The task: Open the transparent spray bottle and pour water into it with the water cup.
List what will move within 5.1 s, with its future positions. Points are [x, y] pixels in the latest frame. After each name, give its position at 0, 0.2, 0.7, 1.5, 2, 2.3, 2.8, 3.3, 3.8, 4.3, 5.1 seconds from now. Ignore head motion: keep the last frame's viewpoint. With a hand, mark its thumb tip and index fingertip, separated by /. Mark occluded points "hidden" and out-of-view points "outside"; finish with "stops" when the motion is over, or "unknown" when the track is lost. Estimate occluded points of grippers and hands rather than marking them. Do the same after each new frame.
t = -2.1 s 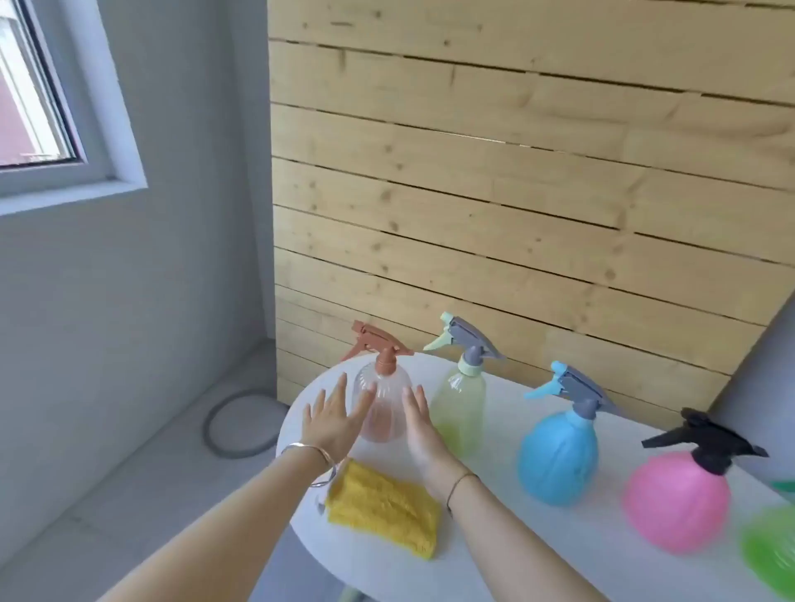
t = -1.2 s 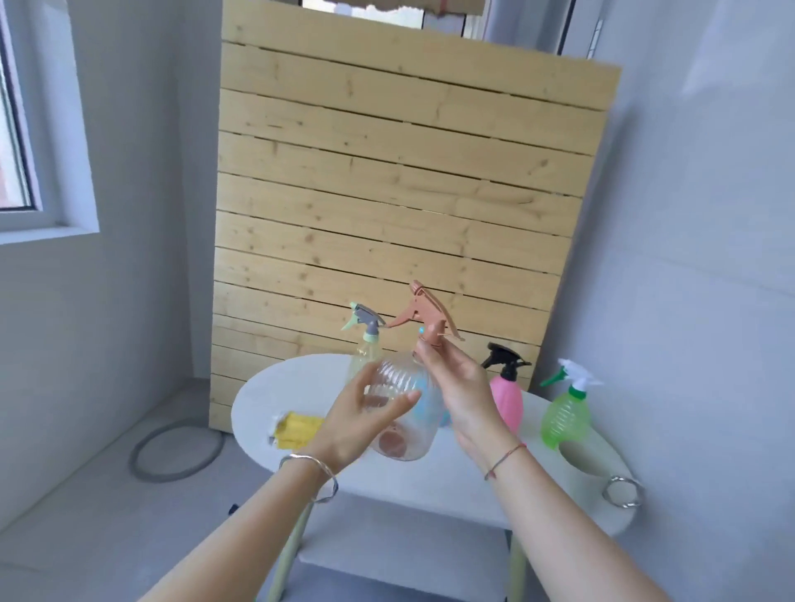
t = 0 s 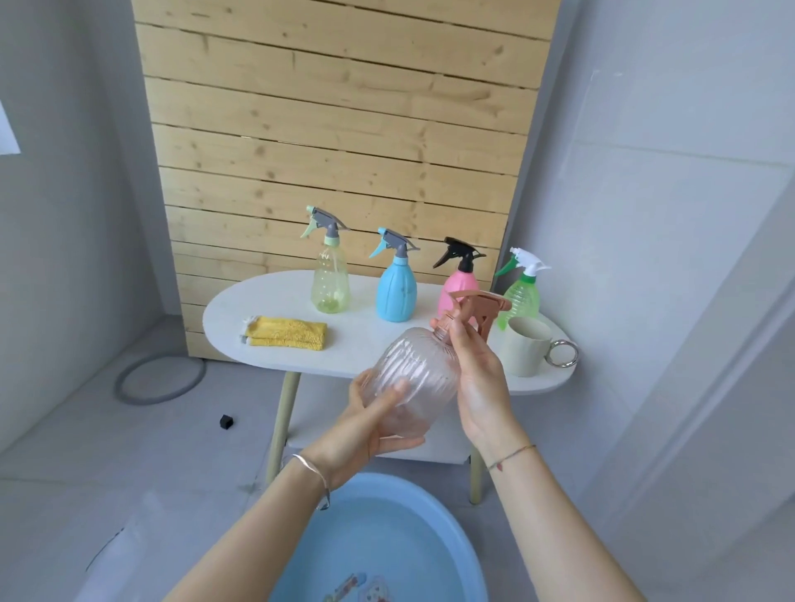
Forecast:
transparent ribbed bottle: [414, 381] [419, 385] [417, 389] [390, 406] [360, 377] [351, 366] [347, 366] [377, 376] [396, 385] [393, 396] [307, 479]
brown spray head with tube: [476, 308] [482, 311] [483, 316] [507, 229] [422, 269] [391, 320] [380, 334] stops
cream mug with metal ring handle: [525, 346] [525, 346] [525, 346] [525, 346] [525, 346] [525, 346] [525, 346] [525, 346] [525, 346] [537, 351] [398, 528]
left hand: [409, 376]/[398, 367] [386, 361]/[421, 386] [406, 373]/[394, 372] [407, 413]/[394, 366] [379, 374]/[358, 337] [368, 363]/[347, 332] [367, 357]/[340, 332] [397, 373]/[372, 347] [420, 384]/[390, 357] [413, 396]/[390, 367] [330, 489]/[304, 448]
right hand: [451, 320]/[437, 310] [452, 320]/[438, 312] [456, 318]/[441, 315] [475, 233]/[461, 231] [413, 283]/[412, 294] [390, 331]/[393, 325] [375, 343]/[383, 337] [455, 308]/[456, 306] [551, 337]/[560, 338] [570, 362]/[562, 372] [428, 494]/[437, 515]

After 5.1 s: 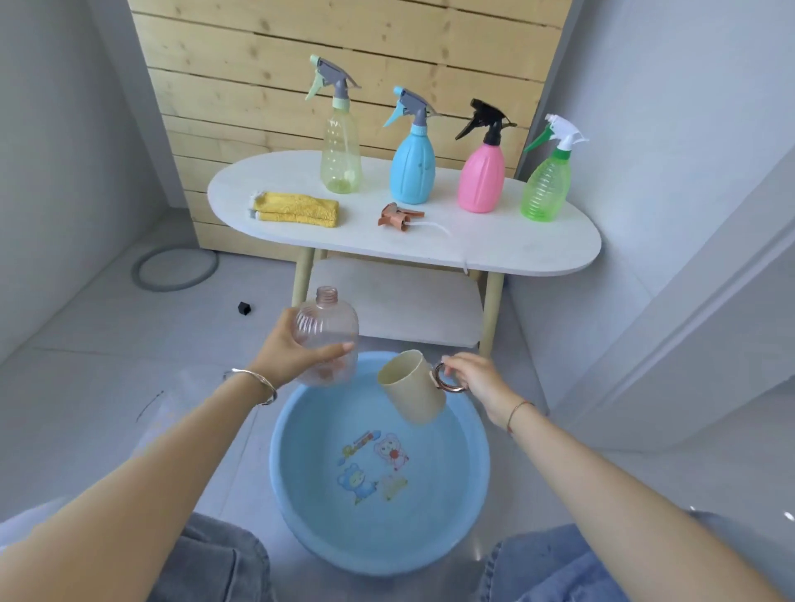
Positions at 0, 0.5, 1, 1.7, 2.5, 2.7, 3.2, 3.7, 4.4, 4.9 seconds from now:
transparent ribbed bottle: [327, 340] [333, 422] [327, 431] [315, 365] [347, 382] [354, 388] [363, 391] [365, 394] [371, 395] [371, 397]
cream mug with metal ring handle: [412, 386] [434, 449] [425, 468] [404, 420] [434, 353] [429, 351] [425, 355] [427, 352] [435, 346] [433, 346]
left hand: [349, 347]/[322, 314] [357, 433]/[323, 400] [355, 433]/[319, 407] [341, 368]/[305, 340] [373, 401]/[345, 352] [376, 413]/[350, 359] [383, 417]/[362, 356] [381, 419]/[360, 358] [388, 420]/[367, 361] [390, 421]/[368, 364]
right hand: [442, 360]/[450, 375] [438, 429]/[465, 439] [422, 448]/[449, 459] [430, 396]/[436, 411] [471, 311]/[504, 341] [461, 310]/[499, 335] [445, 313]/[477, 329] [443, 308]/[482, 326] [443, 304]/[475, 322] [435, 307]/[469, 321]

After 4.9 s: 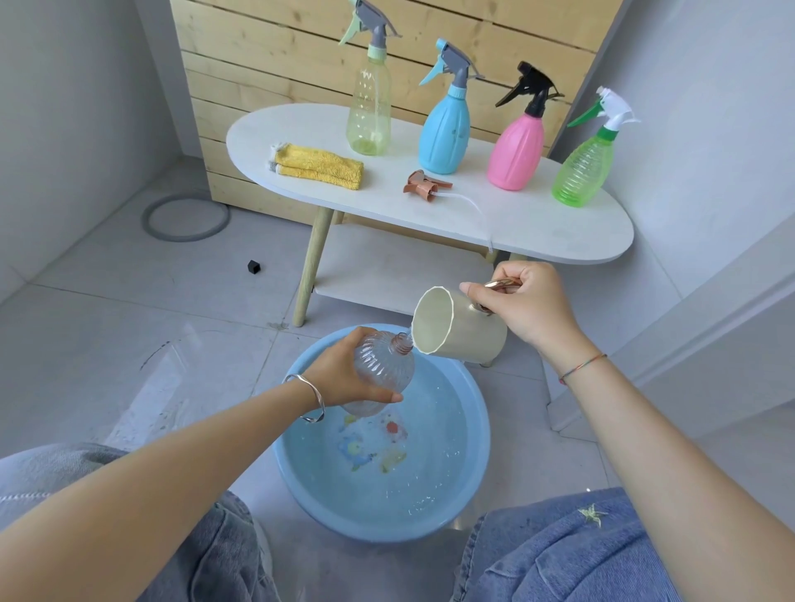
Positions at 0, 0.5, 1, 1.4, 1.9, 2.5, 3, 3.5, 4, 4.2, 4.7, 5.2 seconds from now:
transparent ribbed bottle: [381, 370] [382, 372] [381, 372] [382, 374] [382, 375] [376, 367] [362, 355] [348, 353] [345, 348] [343, 340] [348, 342] [368, 354]
cream mug with metal ring handle: [457, 325] [452, 322] [446, 318] [443, 312] [434, 308] [449, 298] [424, 404] [420, 425] [410, 436] [401, 426] [431, 350] [452, 324]
left hand: [399, 396]/[380, 336] [401, 398]/[380, 337] [403, 399]/[381, 341] [400, 399]/[378, 339] [403, 400]/[377, 341] [402, 386]/[377, 334] [381, 367]/[358, 326] [369, 365]/[346, 324] [375, 360]/[343, 321] [373, 352]/[342, 315] [373, 354]/[345, 316] [397, 372]/[370, 326]
right hand: [461, 284]/[496, 303] [452, 285]/[489, 303] [447, 289]/[489, 300] [440, 293]/[479, 298] [428, 301]/[469, 301] [462, 266]/[496, 291] [425, 374]/[446, 389] [422, 406]/[437, 422] [420, 412]/[432, 429] [427, 402]/[446, 418] [478, 328]/[480, 335] [496, 285]/[518, 301]

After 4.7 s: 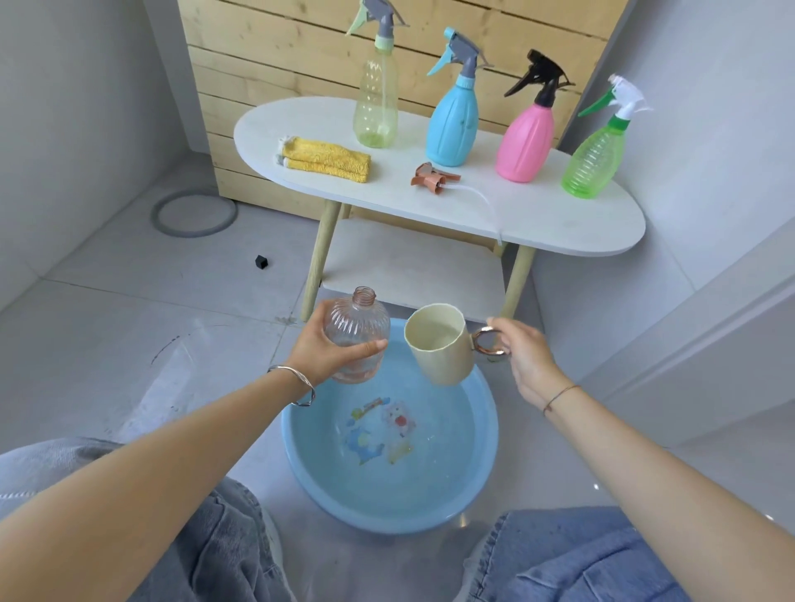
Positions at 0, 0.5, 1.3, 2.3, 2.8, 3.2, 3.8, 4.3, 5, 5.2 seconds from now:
transparent ribbed bottle: [356, 335] [377, 346] [394, 359] [396, 366] [397, 367] [398, 368] [397, 367] [396, 368] [377, 356] [370, 355]
cream mug with metal ring handle: [440, 343] [461, 316] [469, 322] [471, 311] [469, 309] [465, 307] [453, 302] [445, 299] [450, 368] [437, 413]
left hand: [381, 347]/[353, 309] [406, 364]/[378, 319] [415, 383]/[394, 325] [419, 391]/[395, 332] [420, 391]/[397, 332] [421, 392]/[395, 333] [420, 390]/[395, 334] [419, 390]/[393, 334] [405, 372]/[377, 324] [393, 370]/[369, 326]
right hand: [487, 320]/[489, 328] [505, 277]/[528, 292] [493, 270]/[527, 297] [482, 262]/[513, 290] [475, 266]/[514, 290] [468, 268]/[511, 289] [448, 276]/[490, 291] [432, 289]/[472, 294] [462, 332]/[488, 350] [436, 385]/[458, 397]

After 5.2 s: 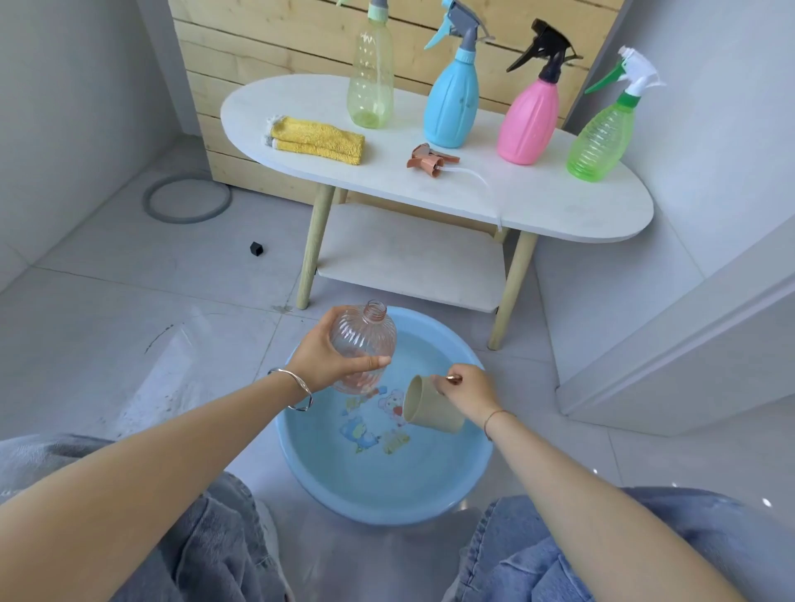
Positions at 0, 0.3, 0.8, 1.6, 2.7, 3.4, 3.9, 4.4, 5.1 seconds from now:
transparent ribbed bottle: [363, 346] [358, 345] [353, 344] [354, 337] [388, 349] stops
cream mug with metal ring handle: [434, 405] [435, 430] [423, 448] [440, 336] [462, 300] [461, 297] [461, 293] [456, 290] [447, 289]
left hand: [387, 361]/[363, 316] [383, 360]/[359, 314] [380, 360]/[352, 315] [386, 354]/[355, 305] [415, 373]/[390, 315] stops
right hand: [433, 376]/[455, 388] [432, 403]/[450, 412] [423, 420]/[441, 427] [478, 311]/[482, 321] [493, 261]/[526, 278] [482, 258]/[517, 272] [478, 257]/[512, 269] [471, 259]/[505, 270] [456, 264]/[490, 271]

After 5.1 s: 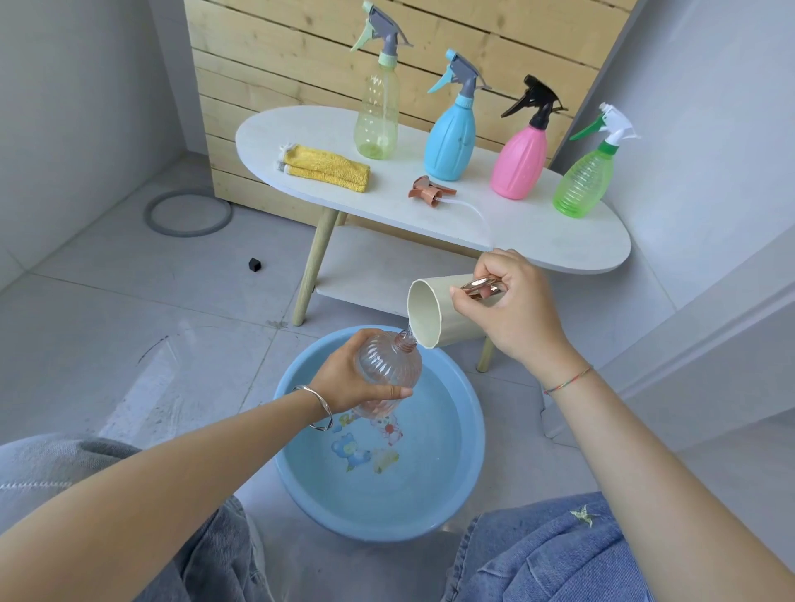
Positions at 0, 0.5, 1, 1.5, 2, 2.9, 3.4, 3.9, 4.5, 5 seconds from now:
transparent ribbed bottle: [388, 370] [387, 370] [383, 369] [370, 363] [362, 362] [363, 353] [380, 353] [384, 361] stops
cream mug with metal ring handle: [447, 310] [438, 306] [444, 302] [429, 407] [414, 445] [434, 365] [457, 315] [460, 314] [448, 310] [446, 306]
left hand: [410, 390]/[390, 337] [412, 392]/[388, 337] [407, 387]/[383, 337] [392, 381]/[369, 335] [387, 377]/[360, 333] [391, 370]/[361, 325] [409, 376]/[379, 324] [410, 385]/[385, 332] stops
right hand: [456, 288]/[487, 295] [438, 298]/[464, 298] [460, 279]/[488, 294] [440, 387]/[456, 395] [419, 429]/[434, 435] [463, 348]/[485, 362] [498, 282]/[516, 297] [491, 277]/[519, 290] [462, 274]/[492, 284] [460, 269]/[489, 280]

